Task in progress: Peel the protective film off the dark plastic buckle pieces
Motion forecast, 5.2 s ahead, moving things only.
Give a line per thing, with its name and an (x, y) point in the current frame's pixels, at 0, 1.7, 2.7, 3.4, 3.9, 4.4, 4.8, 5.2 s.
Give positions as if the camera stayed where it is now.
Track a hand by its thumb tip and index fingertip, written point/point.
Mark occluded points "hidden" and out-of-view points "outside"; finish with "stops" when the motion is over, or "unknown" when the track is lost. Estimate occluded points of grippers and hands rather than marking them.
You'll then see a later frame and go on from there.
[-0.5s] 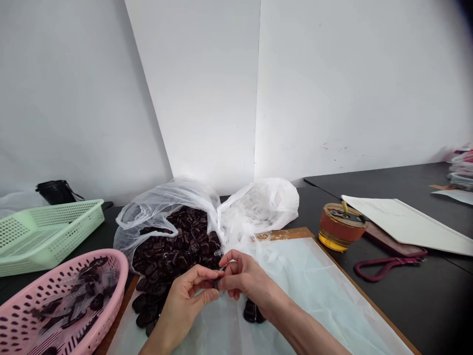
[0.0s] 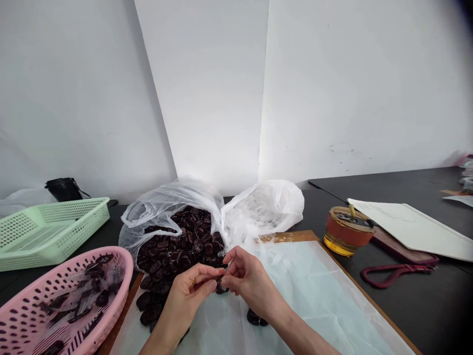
dark plastic buckle with clear strip: (220, 280) (200, 275) hidden hidden hidden hidden hidden hidden
dark plastic buckle: hidden hidden (220, 289) (219, 286) (203, 266) (198, 262) (203, 263) (204, 264)
clear plastic film strip: hidden hidden hidden (220, 260) (214, 258) (208, 263) stops
left hand: (219, 278)/(221, 274) (193, 258)/(190, 278) (223, 270)/(223, 276) (222, 289)/(232, 284) (204, 259)/(204, 254) (198, 259)/(194, 263) (202, 262)/(200, 267) (202, 263)/(200, 268)

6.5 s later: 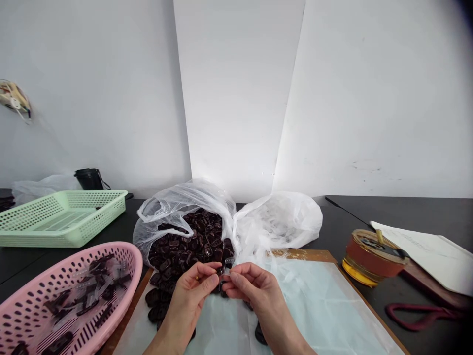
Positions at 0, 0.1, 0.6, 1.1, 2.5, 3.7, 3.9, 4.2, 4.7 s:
dark plastic buckle: (220, 272) (220, 272) (224, 276) (223, 275) (231, 284) (222, 276) stops
clear plastic film strip: (225, 275) (226, 275) (229, 275) (229, 273) (235, 272) (228, 276) stops
left hand: (218, 275)/(214, 277) (219, 275)/(215, 277) (223, 278)/(219, 280) (222, 274)/(218, 279) (232, 300)/(235, 304) (221, 273)/(220, 278) (222, 274)/(222, 278) (223, 275)/(222, 279) (223, 279)/(217, 279)
right hand: (231, 270)/(229, 277) (231, 271)/(229, 278) (229, 273)/(229, 277) (232, 277)/(234, 278) (237, 261)/(244, 282) (231, 275)/(234, 285) (231, 276)/(233, 286) (232, 278)/(233, 288) (227, 279)/(231, 284)

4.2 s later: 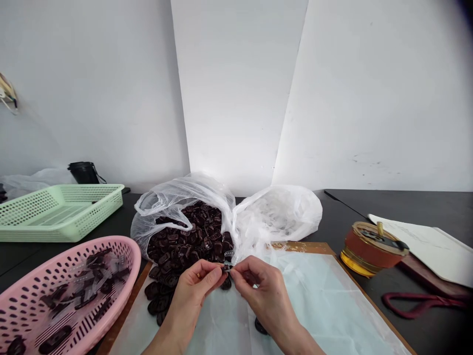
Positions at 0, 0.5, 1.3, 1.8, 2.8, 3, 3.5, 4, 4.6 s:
dark plastic buckle: (224, 269) (223, 269) (223, 278) (223, 274) (224, 276) (222, 276) (228, 279) stops
clear plastic film strip: (228, 267) (228, 269) hidden hidden (226, 274) (224, 281) (229, 281) stops
left hand: (223, 268)/(222, 271) (223, 272)/(216, 272) (225, 282)/(218, 257) (225, 276)/(223, 268) (224, 280)/(222, 272) (224, 278)/(221, 269) (232, 286)/(226, 273) (228, 278)/(229, 271) (232, 286)/(230, 271)
right hand: (232, 271)/(233, 281) (227, 271)/(231, 277) (229, 279)/(220, 275) (223, 278)/(225, 280) (230, 270)/(231, 272) (226, 276)/(225, 277) (229, 273)/(236, 267) stops

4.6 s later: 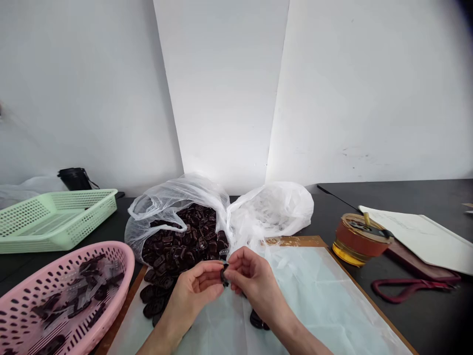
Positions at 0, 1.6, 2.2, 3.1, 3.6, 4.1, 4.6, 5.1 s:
clear plastic film strip: (225, 278) (213, 274) hidden hidden hidden hidden hidden hidden
clear plastic film strip: hidden hidden hidden (212, 278) (221, 267) (234, 277) (228, 287) (233, 296)
left hand: (225, 284)/(224, 269) (206, 262)/(204, 264) unknown
right hand: (223, 272)/(229, 269) (227, 282)/(224, 274) (248, 253)/(235, 249) (229, 268)/(221, 269) (227, 266)/(226, 253) (232, 253)/(233, 242) (225, 264)/(227, 260) (224, 265)/(226, 266)

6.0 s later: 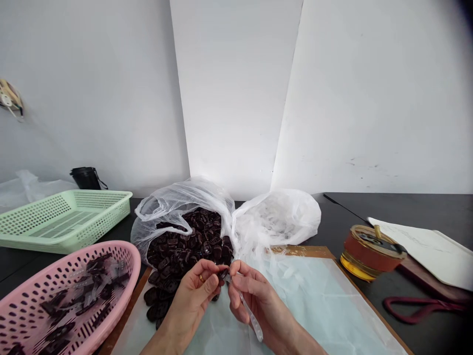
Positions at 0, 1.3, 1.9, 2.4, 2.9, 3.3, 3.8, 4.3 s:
dark plastic buckle: (222, 275) (223, 286) (219, 281) (224, 279) (223, 282) (229, 284) (226, 286) (224, 287)
clear plastic film strip: (248, 310) (228, 282) (222, 278) (226, 275) (226, 279) (231, 282) (229, 284) (227, 285)
left hand: (219, 273)/(217, 272) (227, 290)/(226, 279) (228, 291)/(223, 271) (227, 284)/(225, 272) (229, 289)/(225, 275) (232, 298)/(230, 280) (231, 298)/(231, 284) (227, 296)/(230, 282)
right hand: (233, 275)/(234, 276) (228, 286)/(233, 276) (222, 284)/(223, 285) (229, 271)/(229, 277) (229, 276)/(225, 276) (230, 287)/(234, 270) (230, 285)/(233, 269) (226, 284)/(234, 266)

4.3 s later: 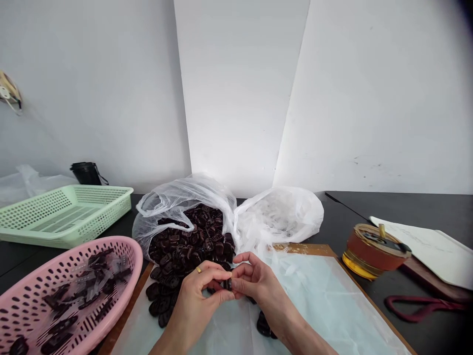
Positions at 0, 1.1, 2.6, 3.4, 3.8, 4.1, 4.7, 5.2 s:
dark plastic buckle: (227, 284) (225, 281) (227, 281) (232, 280) (232, 279) (150, 235) hidden hidden
clear plastic film strip: (229, 282) (227, 279) (229, 280) (218, 278) (226, 278) (159, 233) hidden hidden
clear plastic film strip: hidden hidden hidden hidden hidden hidden (242, 254) (239, 265)
left hand: (230, 292)/(233, 279) (231, 288)/(230, 275) (227, 280)/(231, 275) (209, 274)/(201, 269) (227, 270)/(225, 284) (147, 244)/(152, 242) (213, 261)/(215, 263) (233, 280)/(232, 284)
right hand: (229, 281)/(236, 263) (228, 275)/(236, 275) (232, 277)/(238, 277) (239, 287)/(231, 277) (237, 285)/(231, 274) (262, 253)/(256, 253) (243, 251)/(241, 253) (243, 255)/(242, 258)

